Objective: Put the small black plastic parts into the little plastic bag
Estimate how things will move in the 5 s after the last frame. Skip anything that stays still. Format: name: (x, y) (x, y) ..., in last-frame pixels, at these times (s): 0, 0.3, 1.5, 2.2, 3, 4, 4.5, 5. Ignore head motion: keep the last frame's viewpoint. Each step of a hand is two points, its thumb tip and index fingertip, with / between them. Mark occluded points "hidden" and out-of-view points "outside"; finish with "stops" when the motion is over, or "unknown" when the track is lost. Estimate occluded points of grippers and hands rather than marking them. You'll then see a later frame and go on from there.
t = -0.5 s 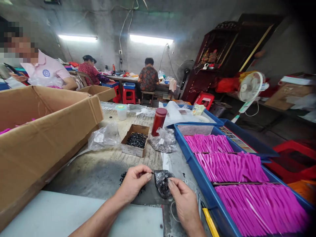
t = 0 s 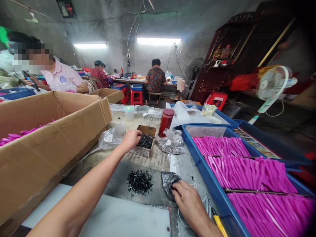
small black plastic part: hidden hidden hidden hidden (150, 167) (151, 171) (155, 176) (158, 181)
left hand: (140, 136)/(143, 137) (147, 156)/(149, 159) (143, 170)/(146, 173) (146, 166)/(147, 167) (151, 167)/(151, 166) (152, 169)/(153, 169) (157, 177)/(157, 174) (160, 179)/(157, 181)
right hand: (176, 189)/(171, 191) (175, 189)/(171, 191) (176, 188)/(173, 192) (179, 190)/(175, 196) (181, 192)/(170, 184) (178, 190)/(171, 184) (171, 191)/(167, 183) (169, 190)/(169, 189)

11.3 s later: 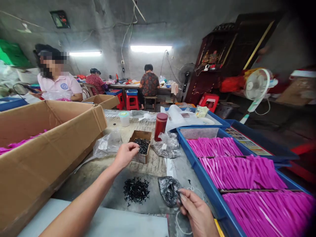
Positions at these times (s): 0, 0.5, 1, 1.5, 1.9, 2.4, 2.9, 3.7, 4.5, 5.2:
little plastic bag of dark parts: (170, 190) (170, 190) (170, 190) (170, 190) (170, 190) (170, 190) (170, 190) (170, 190) (164, 188) (166, 190)
small black plastic part: hidden hidden hidden hidden (157, 193) (167, 197) (166, 194) (163, 189) stops
left hand: (139, 150)/(140, 152) (138, 155)/(142, 154) (138, 177)/(139, 179) (138, 177)/(139, 182) (151, 190)/(153, 198) (161, 196)/(164, 204) (162, 195)/(168, 201) (159, 192)/(160, 195) stops
right hand: (180, 195)/(177, 193) (185, 198)/(182, 196) (184, 202)/(181, 199) (182, 200)/(181, 198) (175, 198)/(172, 196) (168, 196)/(168, 206) (167, 193)/(167, 203) (177, 187)/(174, 193) (173, 191)/(169, 193) (174, 193)/(166, 188)

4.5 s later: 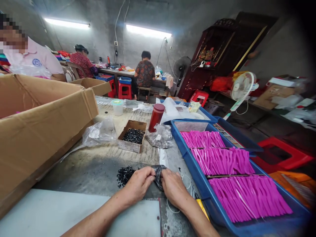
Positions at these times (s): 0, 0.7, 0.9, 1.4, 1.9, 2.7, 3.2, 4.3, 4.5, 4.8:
small black plastic part: (155, 176) (156, 177) (157, 179) (157, 180) (159, 178) (160, 181) (159, 181) (132, 136) hidden hidden
left hand: (152, 177)/(154, 182) (153, 178)/(155, 183) (153, 180)/(156, 184) (156, 182)/(157, 186) (160, 180)/(157, 183) (160, 183)/(157, 186) (160, 183)/(158, 186) (130, 139)/(133, 137) (126, 160)/(129, 163) (127, 167)/(128, 170)
right hand: (165, 178)/(161, 180) (166, 180)/(159, 175) (166, 178)/(163, 177) (167, 177)/(165, 175) (162, 182)/(161, 178) (161, 184)/(161, 178) (161, 182)/(160, 175) (172, 185)/(170, 180) (172, 184)/(169, 181) (171, 186)/(169, 183)

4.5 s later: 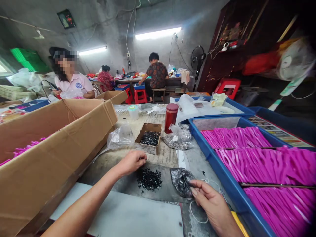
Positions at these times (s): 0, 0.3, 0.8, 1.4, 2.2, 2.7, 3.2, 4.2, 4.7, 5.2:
left hand: (143, 161)/(146, 163) (145, 167)/(147, 170) (146, 166)/(147, 171) (149, 166)/(150, 170) (150, 165)/(151, 169) (159, 167)/(156, 171) (171, 174)/(166, 179) (173, 178)/(170, 183) stops
right hand: (191, 188)/(189, 184) (190, 190)/(188, 186) (189, 192)/(188, 187) (188, 192)/(187, 188) (191, 191)/(189, 187) (188, 181)/(183, 183) (185, 180)/(180, 182) (185, 183)/(181, 181) (179, 182)/(178, 187) (178, 181)/(178, 187)

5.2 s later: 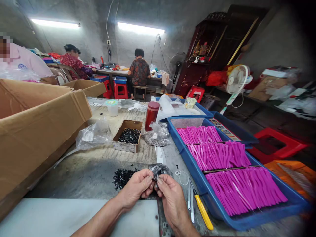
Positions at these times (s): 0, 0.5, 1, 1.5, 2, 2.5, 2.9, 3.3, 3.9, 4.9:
small black plastic part: (154, 179) (155, 179) (155, 179) (155, 180) (155, 180) (155, 180) (154, 179) (139, 156) hidden hidden
left hand: (153, 178)/(151, 181) (155, 177)/(153, 181) (155, 178)/(153, 182) (155, 179)/(153, 181) (155, 179)/(153, 183) (155, 179)/(153, 183) (155, 179)/(152, 183) (139, 154)/(136, 160) (130, 149)/(131, 149) (118, 171)/(120, 174)
right hand: (157, 178)/(156, 184) (159, 178)/(157, 184) (159, 178)/(159, 184) (159, 178)/(158, 184) (158, 179)/(158, 186) (157, 179)/(158, 187) (157, 178)/(157, 188) (167, 181)/(162, 182) (179, 185)/(175, 186) (173, 192)/(170, 192)

